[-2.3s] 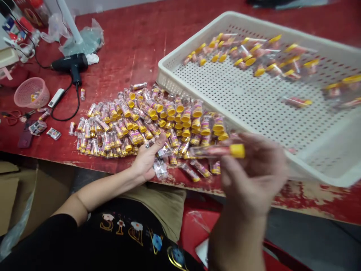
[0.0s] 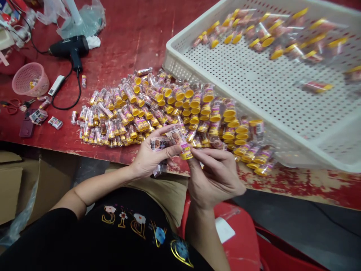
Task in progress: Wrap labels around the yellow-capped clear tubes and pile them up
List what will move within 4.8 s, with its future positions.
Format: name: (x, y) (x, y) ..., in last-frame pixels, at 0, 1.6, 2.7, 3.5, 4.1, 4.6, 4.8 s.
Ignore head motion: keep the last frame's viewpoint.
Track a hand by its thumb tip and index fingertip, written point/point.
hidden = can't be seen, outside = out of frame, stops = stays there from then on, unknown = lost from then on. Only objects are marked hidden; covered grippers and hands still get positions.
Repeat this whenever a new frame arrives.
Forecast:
stack of printed label sleeves: (159, 153) (179, 111) (180, 141) (183, 154) (177, 156) (160, 147) (147, 140)
yellow-capped clear tube: hidden outside (310, 183) (209, 161) (199, 152) (242, 96) (229, 104)
left hand: (188, 146)/(177, 126) (212, 86)/(186, 91) (216, 130)/(188, 139) (225, 154)/(202, 151) (220, 166)/(198, 134) (176, 123)/(175, 124) (160, 116)/(157, 118)
right hand: (185, 152)/(194, 148) (292, 17)/(286, 24) (328, 190)/(335, 161) (204, 176)/(220, 163) (204, 163)/(213, 164) (247, 103)/(246, 100) (241, 98)/(240, 93)

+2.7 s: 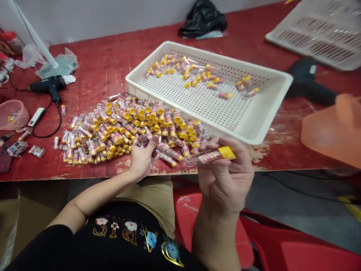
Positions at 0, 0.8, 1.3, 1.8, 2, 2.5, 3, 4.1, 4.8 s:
white perforated tray: (208, 90) (208, 90) (208, 90) (208, 90) (208, 90) (201, 88) (199, 95) (216, 64) (231, 67)
stack of printed label sleeves: (146, 147) (149, 156) (146, 158) (135, 155) (124, 151) (123, 75) (128, 74) (143, 70) (128, 92)
yellow-capped clear tube: (212, 157) (167, 157) (160, 152) (180, 111) (176, 116) hidden hidden hidden hidden
yellow-capped clear tube: hidden hidden hidden hidden hidden hidden hidden (276, 120) (287, 126)
left hand: (162, 135)/(153, 144) (169, 149)/(163, 151) (169, 158)/(159, 139) (140, 134)/(144, 136) (129, 131)/(129, 133) (133, 75)/(132, 78) (135, 78)/(135, 77) (152, 62)/(155, 60) (142, 86)/(141, 82)
right hand: (217, 158)/(217, 141) (170, 170)/(172, 157) (166, 160)/(169, 158) (184, 115)/(184, 113) (181, 112)/(180, 109) (287, 123)/(283, 121) (247, 130)/(255, 124) unknown

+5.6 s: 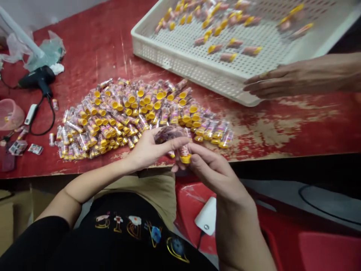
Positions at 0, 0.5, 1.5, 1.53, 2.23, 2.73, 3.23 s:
stack of printed label sleeves: (164, 137) (134, 146) (135, 157) (136, 157) (139, 154) stops
yellow-capped clear tube: (184, 149) (142, 149) (164, 159) (163, 159) (161, 146) (162, 154) (154, 153)
left hand: (197, 138)/(189, 141) (154, 143)/(153, 143) (141, 140)/(150, 140) (141, 140)/(149, 139) (150, 136)/(146, 142) (144, 126)/(142, 134) (150, 136)/(149, 140)
right hand: (187, 158)/(172, 147) (159, 156)/(155, 147) (165, 162)/(168, 157) (167, 160)/(170, 156) (156, 142)/(156, 143) (164, 158)/(169, 144) (165, 159)/(164, 141)

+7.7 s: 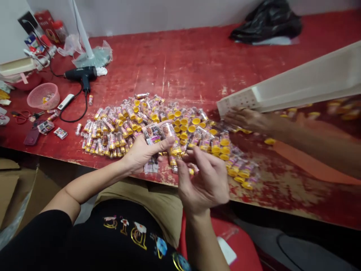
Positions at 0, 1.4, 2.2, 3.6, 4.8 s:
stack of printed label sleeves: (151, 147) (130, 140) (135, 126) (155, 160) (150, 159)
yellow-capped clear tube: (171, 140) (149, 126) hidden hidden hidden
yellow-capped clear tube: hidden hidden (186, 87) (184, 158) (168, 148)
left hand: (182, 139)/(173, 125) (143, 124)/(142, 125) (141, 103)/(146, 110) (170, 136)/(161, 146) (166, 146)/(163, 135)
right hand: (184, 164)/(198, 153) (157, 133)/(153, 125) (177, 84)/(177, 87) (177, 163)/(188, 149) (175, 157)/(177, 152)

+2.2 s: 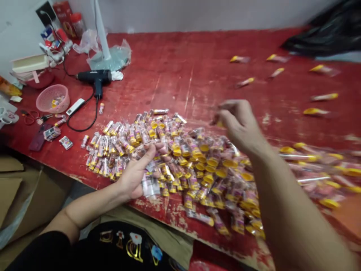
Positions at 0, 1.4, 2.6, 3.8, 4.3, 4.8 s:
stack of printed label sleeves: (148, 175) (169, 230) (162, 217) (170, 213) (170, 228) (166, 228)
yellow-capped clear tube: (219, 120) (213, 244) (187, 208) hidden hidden hidden
yellow-capped clear tube: hidden hidden hidden (220, 215) (241, 268) (218, 248)
left hand: (159, 148)/(164, 151) (199, 217)/(178, 203) (188, 214)/(180, 181) (192, 188)/(180, 188) (187, 191)/(181, 200) (185, 193)/(183, 202)
right hand: (206, 115)/(205, 116) (199, 235)/(226, 244) (195, 222)/(200, 219) (206, 212)/(199, 204) outside/(258, 261) (211, 254)/(238, 265)

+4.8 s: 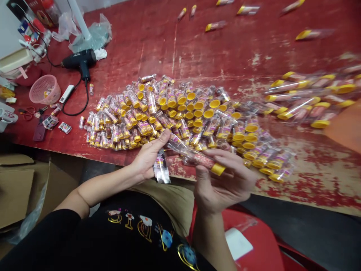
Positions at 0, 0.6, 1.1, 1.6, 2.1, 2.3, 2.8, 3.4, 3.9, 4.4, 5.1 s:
stack of printed label sleeves: (161, 164) (148, 158) (156, 152) (153, 163) (154, 168) (153, 169) (153, 171) (159, 170) (160, 177) (171, 158) (166, 159)
yellow-capped clear tube: (202, 160) (200, 159) (188, 140) (186, 157) (180, 155) (173, 155) (174, 150) (176, 147) (236, 110) hidden hidden
yellow-capped clear tube: hidden hidden hidden hidden hidden hidden hidden hidden hidden (327, 92) (209, 157)
left hand: (172, 129)/(173, 141) (163, 133)/(160, 140) (167, 148)/(165, 146) (165, 133)/(163, 140) (165, 137)/(163, 145) (164, 138)/(161, 140) (181, 154)/(178, 153) (186, 159)/(180, 155) (170, 160)/(171, 151) (191, 135)/(181, 142) (186, 136)/(172, 141)
right hand: (196, 164)/(215, 161) (205, 161)/(206, 154) (164, 138)/(167, 143) (185, 159)/(197, 154) (184, 167)/(193, 155) (180, 166)/(186, 155) (178, 164)/(185, 151) (181, 158)/(183, 155) (254, 109)/(256, 104) (288, 94)/(292, 103) (186, 149)/(188, 147)

